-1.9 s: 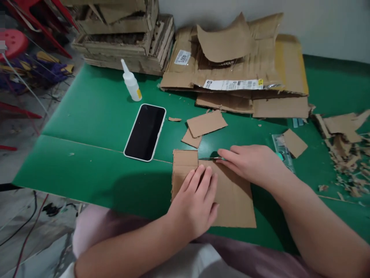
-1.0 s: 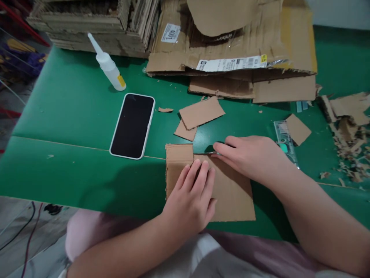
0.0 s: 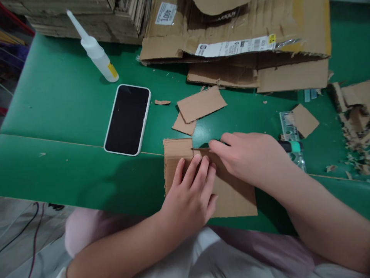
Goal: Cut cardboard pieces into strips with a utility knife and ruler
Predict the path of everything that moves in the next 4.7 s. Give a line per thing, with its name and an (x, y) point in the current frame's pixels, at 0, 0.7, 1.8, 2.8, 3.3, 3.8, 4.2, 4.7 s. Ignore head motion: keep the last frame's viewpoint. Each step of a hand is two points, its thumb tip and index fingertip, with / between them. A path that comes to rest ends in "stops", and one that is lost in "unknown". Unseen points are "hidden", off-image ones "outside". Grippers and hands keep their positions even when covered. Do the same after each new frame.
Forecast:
black and green utility knife: (250, 147) (249, 149) (262, 147) (251, 145) (252, 145) (265, 143) (267, 167) (271, 173)
narrow cardboard strip: (175, 164) (175, 165) (175, 164) (174, 164) (174, 164) (174, 161) (174, 161) (180, 189)
left hand: (215, 194)/(214, 165) (216, 194)/(214, 165) (216, 194)/(214, 165) (216, 194)/(214, 165) (215, 194)/(214, 166) (214, 193)/(214, 165) (215, 193)/(215, 165) (166, 180)/(169, 157)
right hand: (226, 148)/(227, 156) (225, 149)/(229, 159) (234, 146)/(234, 155) (224, 149)/(228, 159) (225, 149)/(223, 156) (230, 143)/(234, 148) (248, 166)/(254, 170) (244, 177)/(256, 169)

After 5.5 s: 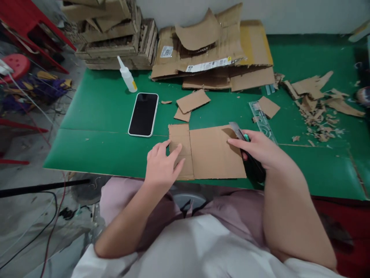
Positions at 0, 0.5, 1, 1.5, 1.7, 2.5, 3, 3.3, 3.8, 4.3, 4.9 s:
black and green utility knife: (250, 154) (250, 153) (242, 148) (233, 149) (232, 148) (226, 149) (225, 149) (224, 148) (206, 128) (196, 130) (194, 129)
narrow cardboard strip: (182, 150) (182, 150) (179, 140) (184, 133) (183, 134) (185, 136) (185, 136) (186, 135) (185, 134) (187, 135) (187, 136)
large square cardboard piece: (216, 152) (216, 151) (209, 154) (203, 155) (203, 155) (202, 155) (202, 155) (203, 155) (205, 158) stops
left hand: (180, 158)/(180, 146) (179, 159)/(180, 147) (176, 155)/(183, 141) (175, 150)/(187, 132) (174, 151)/(186, 133) (176, 153)/(190, 134) (177, 152)/(192, 141) (180, 152)/(193, 144) (179, 152)/(192, 139) (178, 150)/(193, 136) (177, 150)/(193, 135)
right hand: (228, 140)/(232, 143) (226, 139)/(233, 143) (223, 144)/(230, 151) (218, 150)/(226, 156) (218, 149)/(225, 156) (214, 149)/(224, 154) (213, 149)/(224, 153) (212, 150)/(224, 151) (208, 133)/(207, 134) (207, 135)/(201, 136) (205, 133)/(199, 134)

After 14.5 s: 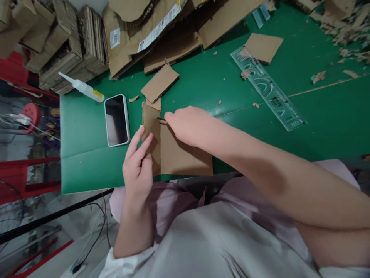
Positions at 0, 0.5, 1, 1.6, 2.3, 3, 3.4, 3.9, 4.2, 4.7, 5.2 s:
black and green utility knife: (164, 120) (164, 121) (165, 116) (166, 117) (197, 153) (189, 152) stops
left hand: (146, 153)/(154, 134) (146, 153)/(153, 134) (146, 153)/(149, 135) (150, 153)/(151, 134) stops
right hand: (177, 123)/(172, 125) (175, 122)/(171, 124) (172, 120)/(172, 121) (171, 121)/(172, 121) (174, 124)/(175, 134) (164, 129)/(168, 139) (164, 133)/(166, 140) stops

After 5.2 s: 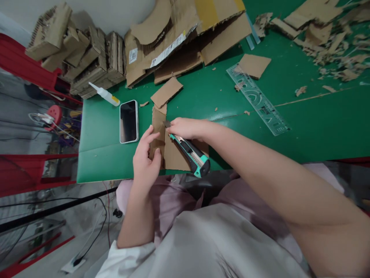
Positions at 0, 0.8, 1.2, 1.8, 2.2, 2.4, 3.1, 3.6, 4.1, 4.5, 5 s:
black and green utility knife: (189, 150) (190, 151) (199, 144) (219, 130) (230, 158) (209, 163) (285, 102) (279, 106) (276, 123) (243, 146) (232, 155)
narrow cardboard strip: (158, 136) (158, 137) (159, 137) (145, 139) (136, 150) (152, 153) (207, 141) (209, 143) (209, 143) (208, 136) (211, 134)
large square cardboard piece: (180, 152) (180, 152) (180, 152) (180, 152) (182, 153) (177, 148) (157, 141) (154, 134) (157, 125) stops
clear plastic stencil ruler: (257, 99) (257, 99) (257, 99) (257, 99) (257, 99) (257, 99) (254, 99) (254, 95) (250, 103) (217, 123) (213, 140)
left hand: (157, 150)/(160, 134) (157, 150)/(159, 135) (157, 150)/(160, 135) (147, 148)/(135, 133) (137, 169)/(114, 153) (149, 171)/(133, 155) (205, 157)/(207, 138) (174, 152)/(175, 140) (199, 153)/(199, 134) (208, 142)/(203, 123) (213, 135)/(205, 116)

